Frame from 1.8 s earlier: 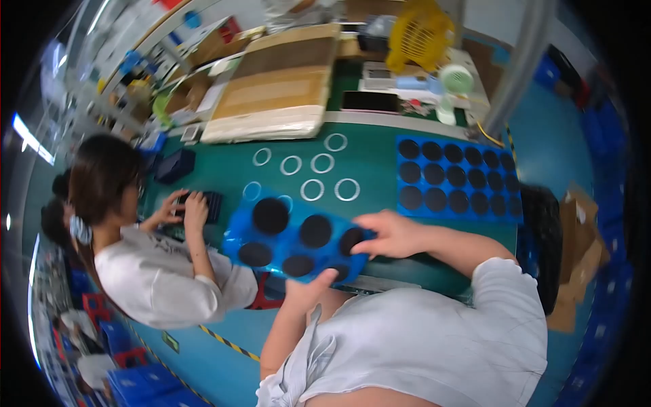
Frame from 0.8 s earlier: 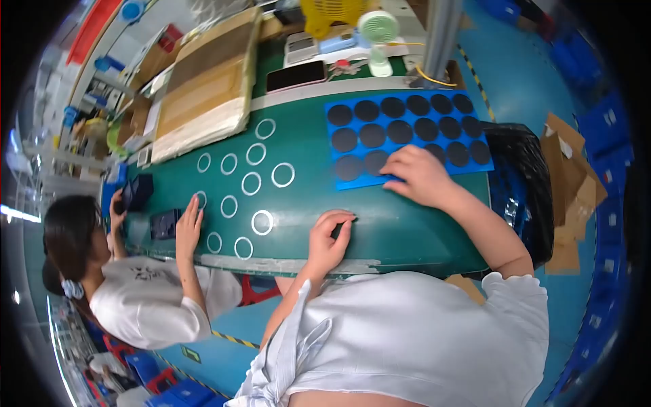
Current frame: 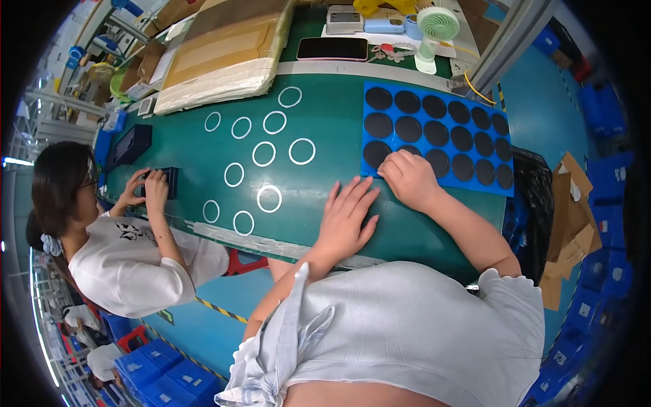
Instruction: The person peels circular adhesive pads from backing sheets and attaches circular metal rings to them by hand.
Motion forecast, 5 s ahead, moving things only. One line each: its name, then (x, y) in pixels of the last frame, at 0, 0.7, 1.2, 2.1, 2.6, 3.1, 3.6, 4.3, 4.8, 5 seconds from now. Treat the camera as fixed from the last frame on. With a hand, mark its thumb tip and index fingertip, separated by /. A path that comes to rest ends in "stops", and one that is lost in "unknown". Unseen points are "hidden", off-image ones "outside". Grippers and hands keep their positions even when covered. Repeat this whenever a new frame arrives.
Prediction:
blue backing sheet with black pads: (446, 137) (445, 140) (463, 116) (552, 148) (591, 151) (523, 157) (230, 233) (231, 344) (237, 397) (242, 373)
left hand: (374, 215)/(375, 192) (382, 212)/(375, 180) (384, 219)/(386, 183) (459, 191)/(471, 167) (454, 195)/(467, 167) (352, 189)/(378, 168) (195, 325)/(198, 298) outside/(203, 395) outside/(204, 392) (202, 386)/(212, 378)
right hand: (385, 175)/(388, 171) (389, 173)/(394, 170) (484, 117)/(488, 120) (604, 204)/(604, 201) unknown

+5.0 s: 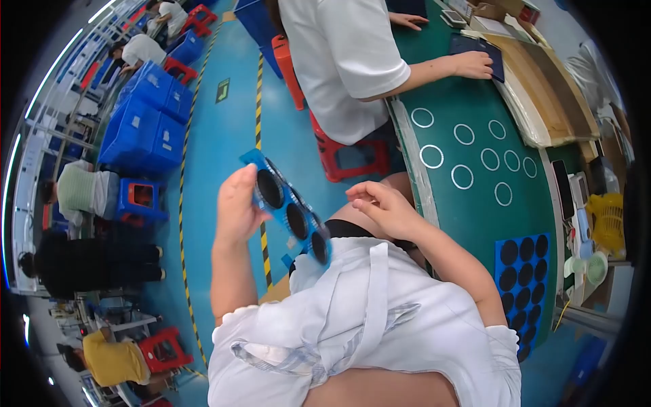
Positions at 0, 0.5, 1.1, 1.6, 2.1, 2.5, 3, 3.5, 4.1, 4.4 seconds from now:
blue backing sheet with black pads: (290, 212) (347, 172) (367, 188) (370, 174) (386, 185) (384, 182) (377, 185) (380, 178) (383, 173) (395, 177)
silver metal ring: hidden hidden (467, 131) (470, 106) (470, 106) (470, 106) hidden hidden hidden hidden
left hand: (248, 166)/(269, 176) (343, 170)/(357, 182) (325, 155)/(334, 165) (333, 150)/(348, 158) (359, 166)/(377, 171) (373, 186)/(383, 207) (384, 195)/(384, 222) (404, 206)/(399, 227) (389, 193)/(389, 218) (404, 194)/(396, 214)
right hand: (358, 202)/(351, 194) (359, 190)/(351, 170) (474, 119)/(471, 119) (394, 201)/(399, 169) (409, 214)/(405, 194) (405, 222)/(400, 200) (406, 231)/(396, 205) (405, 226)/(397, 204) (405, 229)/(406, 199) (402, 226)/(405, 191)

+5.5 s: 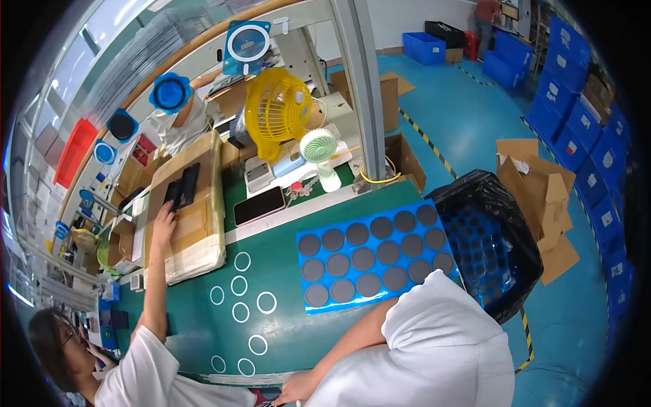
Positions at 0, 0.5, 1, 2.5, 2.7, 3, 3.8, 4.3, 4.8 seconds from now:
blue backing sheet with black pads: (264, 402) outside outside outside outside outside outside outside outside

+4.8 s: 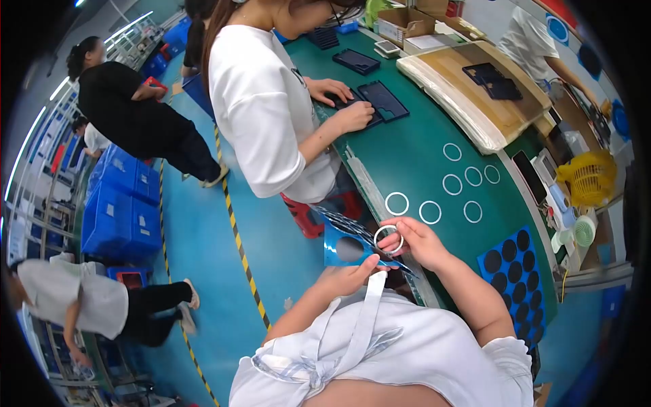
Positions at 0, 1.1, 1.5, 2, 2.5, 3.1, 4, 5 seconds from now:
blue backing sheet with black pads: (354, 239) (329, 239) (316, 246) (328, 256) (331, 269) (336, 253) (339, 256) (323, 251)
silver metal ring: (388, 239) (408, 150) (408, 150) (408, 150) hidden hidden hidden hidden
left hand: (372, 256)/(383, 268) (325, 235)/(344, 254) (321, 237)/(344, 255) (346, 247)/(362, 255) (351, 255)/(359, 261) (356, 250)/(373, 250) (354, 270)/(356, 264) (320, 271)/(335, 294)
right hand: (402, 222)/(385, 223) (384, 180)/(381, 163) (360, 243)/(349, 232) (368, 258)/(365, 237) (373, 260)/(367, 244) (373, 257)/(373, 225) (397, 186)/(394, 165) (351, 277)/(341, 269)

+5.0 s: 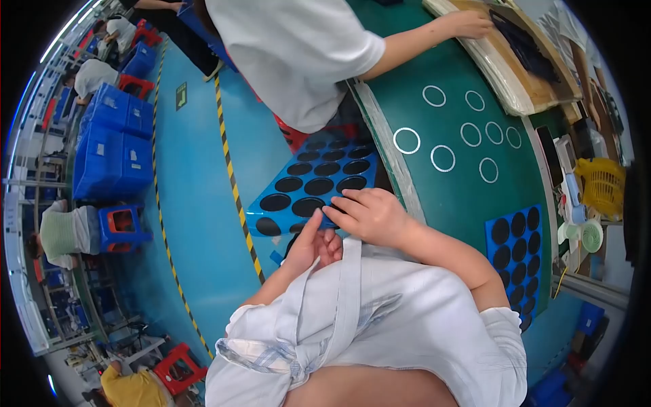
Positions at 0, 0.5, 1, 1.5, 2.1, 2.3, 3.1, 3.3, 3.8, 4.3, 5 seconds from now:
blue backing sheet with black pads: (315, 185) (309, 206) (317, 182) (309, 174) (333, 186) (351, 203) (315, 169) (327, 169) (322, 186) (324, 190) (334, 180)
silver metal ring: hidden hidden (380, 166) (402, 91) (395, 93) stops
left hand: (310, 208)/(325, 238) (330, 212)/(349, 220) (338, 199)/(351, 200) (336, 183)/(349, 193) (373, 207)/(375, 195) (368, 214)/(373, 205) (339, 175)/(346, 180) (362, 181)/(366, 185) (338, 216)/(344, 211) (304, 191)/(332, 191) (276, 179)/(302, 177)
right hand: (346, 219)/(335, 209) (353, 224)/(353, 197) (393, 148)/(377, 148) (401, 85)/(406, 76) (350, 213)/(334, 186) (367, 177)/(348, 172) (451, 75)/(462, 65) (385, 149)/(376, 116) (340, 195)/(325, 167) (333, 214)/(321, 170) (446, 95)/(434, 93)

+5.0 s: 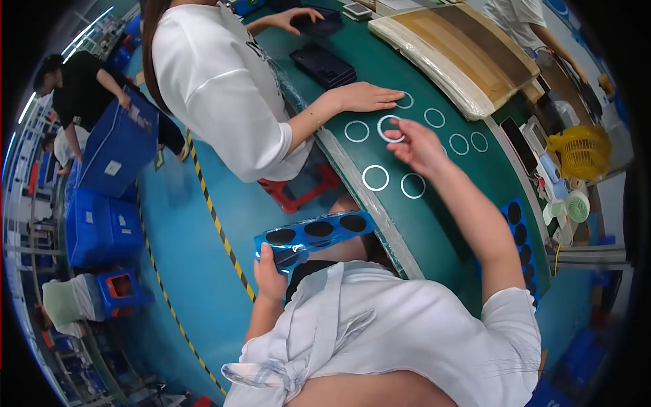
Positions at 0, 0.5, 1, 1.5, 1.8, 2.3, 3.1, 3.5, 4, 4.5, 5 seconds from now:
blue backing sheet with black pads: (313, 233) (302, 238) (294, 247) (289, 227) (299, 223) (310, 235) (334, 249) (320, 235) (294, 220) (306, 240) (321, 235)
silver metal ring: (391, 128) (392, 118) (374, 118) (374, 118) (374, 118) (374, 118) hidden hidden hidden hidden hidden
silver metal ring: hidden hidden hidden hidden hidden hidden (330, 221) (404, 127) (388, 134) (388, 134) hidden
left hand: (261, 243)/(285, 236) (263, 243)/(284, 239) (262, 247)/(281, 235) (244, 249)/(268, 257) (256, 248)/(293, 270) (264, 254)/(279, 271) (302, 240)/(315, 250) (282, 235)/(301, 238) (271, 229)/(292, 238) (307, 237)/(323, 234) (302, 241)/(316, 234)
right hand: (403, 124)/(392, 125) (395, 110)/(401, 102) (340, 269)/(301, 229) (322, 237)/(316, 209) (321, 241)/(313, 235) (322, 258)/(315, 253) (338, 211)/(322, 204) (398, 114)/(401, 114) (335, 239)/(323, 220) (331, 255)/(326, 227) (372, 192)/(358, 186)

